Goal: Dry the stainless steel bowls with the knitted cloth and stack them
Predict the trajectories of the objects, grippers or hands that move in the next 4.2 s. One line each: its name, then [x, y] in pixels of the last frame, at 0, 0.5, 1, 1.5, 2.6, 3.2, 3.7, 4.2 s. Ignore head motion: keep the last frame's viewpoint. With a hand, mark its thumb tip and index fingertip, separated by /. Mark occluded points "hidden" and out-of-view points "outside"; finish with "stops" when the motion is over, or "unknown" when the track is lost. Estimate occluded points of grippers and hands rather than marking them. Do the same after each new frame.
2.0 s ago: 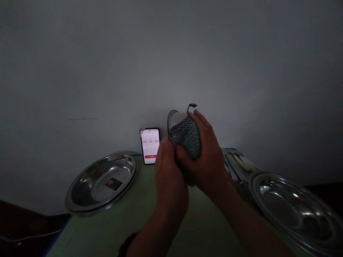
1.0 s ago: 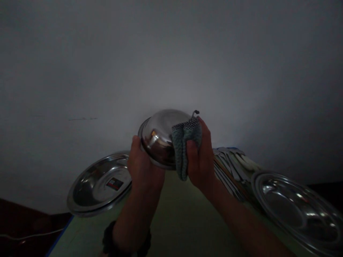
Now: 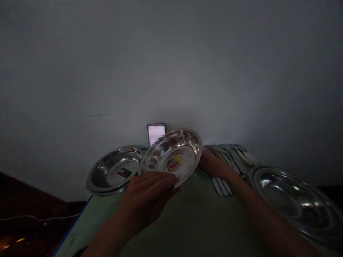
green knitted cloth: [197, 144] [186, 163] [177, 179] stops
steel bowl with yellow sticker: [171, 158] [208, 175] [233, 212] [227, 215] [239, 234] hidden hidden hidden
stack of nested steel bowls: [295, 203] [295, 203] [305, 203] [319, 227] [235, 213] [288, 195] [277, 194] [283, 195]
left hand: [175, 189]/[177, 182] [203, 202]/[217, 204] [233, 242]/[240, 245] [231, 256]/[233, 254] [208, 193]/[205, 207] [269, 183]/[267, 187] [257, 185]/[252, 183] [231, 186]/[224, 194]

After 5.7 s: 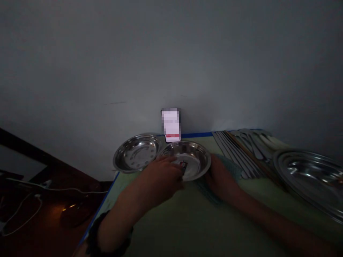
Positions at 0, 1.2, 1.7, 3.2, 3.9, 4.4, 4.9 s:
green knitted cloth: [230, 171] [230, 171] [230, 171] [234, 168] [202, 159] [210, 150] [219, 134]
steel bowl with dark label: [185, 161] [185, 161] [184, 157] [190, 172] [190, 178] [199, 168] [198, 143]
left hand: [187, 184]/[190, 180] [203, 173]/[201, 177] [211, 186]/[210, 191] [174, 151]/[180, 137] [185, 140]/[188, 141] [195, 129]/[195, 132] [190, 112]/[188, 110]
right hand: [204, 167]/[199, 156] [203, 173]/[201, 166] [205, 175]/[201, 166] [236, 150]/[233, 160] [207, 168]/[203, 158] [210, 143]/[208, 130] [215, 119]/[222, 110]

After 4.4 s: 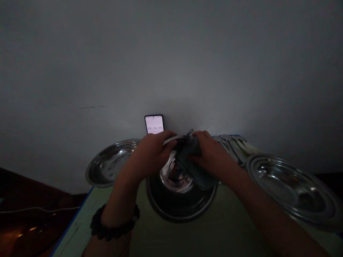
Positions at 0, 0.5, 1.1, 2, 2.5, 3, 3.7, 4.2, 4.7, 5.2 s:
green knitted cloth: [193, 160] [201, 144] [193, 165] [185, 154] [192, 152] [186, 153] [190, 149] [191, 149] [191, 152] [187, 153]
steel bowl with dark label: [181, 181] [180, 156] [172, 178] [173, 167] [174, 157] [171, 153] [172, 147] [173, 151] [175, 150] [171, 148]
left hand: [176, 142]/[177, 144] [169, 127]/[169, 123] [173, 148]/[174, 149] [166, 146]/[168, 140] [166, 164]/[160, 151] [162, 160]/[155, 147] [162, 158]/[160, 149] unknown
right hand: [192, 154]/[190, 140] [196, 132]/[203, 122] [187, 151]/[195, 127] [186, 150]/[187, 150] [192, 146]/[193, 144] [182, 152]/[187, 144] [187, 148]/[186, 148] [189, 147]/[188, 150] [188, 148]/[198, 140] [185, 149]/[184, 153]

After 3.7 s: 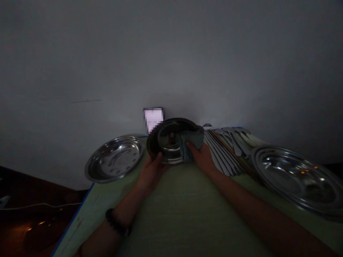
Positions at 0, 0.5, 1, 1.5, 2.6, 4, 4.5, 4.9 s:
right hand: [189, 141]/[187, 142] [191, 140]/[189, 143] [189, 141]/[200, 132] [186, 143]/[186, 147] [192, 140]/[189, 139] [192, 139]/[189, 137] [186, 143]/[184, 146] [190, 140]/[186, 142]

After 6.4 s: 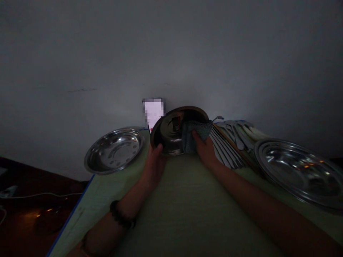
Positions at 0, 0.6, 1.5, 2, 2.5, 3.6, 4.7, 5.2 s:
steel bowl with dark label: [179, 131] [177, 130] [177, 132] [178, 134] [176, 134] [177, 132] [172, 138] [171, 137]
left hand: [162, 143]/[162, 134] [162, 144]/[165, 140] [166, 148]/[164, 140] [166, 146]/[163, 137] [164, 147]/[161, 141] [161, 147]/[144, 131] [156, 145]/[144, 132] [152, 141]/[153, 135]
right hand: [194, 131]/[191, 129] [194, 131]/[191, 128] [190, 134]/[188, 132] [191, 133]/[188, 133] [188, 136]/[194, 128] [192, 133]/[190, 130] [192, 138]/[191, 132] [192, 139]/[190, 132]

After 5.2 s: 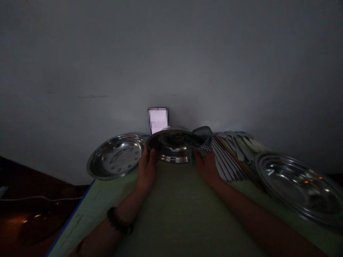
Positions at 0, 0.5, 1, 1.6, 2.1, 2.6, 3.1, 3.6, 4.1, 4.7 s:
steel bowl with dark label: [175, 145] [177, 144] [177, 137] [180, 144] [181, 141] stops
left hand: [156, 148]/[157, 142] [159, 149]/[161, 145] [161, 151]/[159, 143] [161, 151]/[162, 145] [168, 154]/[166, 145] [168, 155]/[164, 145] [171, 154]/[170, 149] [170, 156]/[168, 159] [172, 156]/[169, 157] [172, 156]/[170, 155]
right hand: [195, 148]/[193, 141] [196, 145]/[194, 140] [191, 145]/[188, 152] [193, 144]/[192, 140] [195, 143]/[192, 137] [192, 144]/[188, 146] [196, 142]/[191, 144] [193, 143]/[190, 149] stops

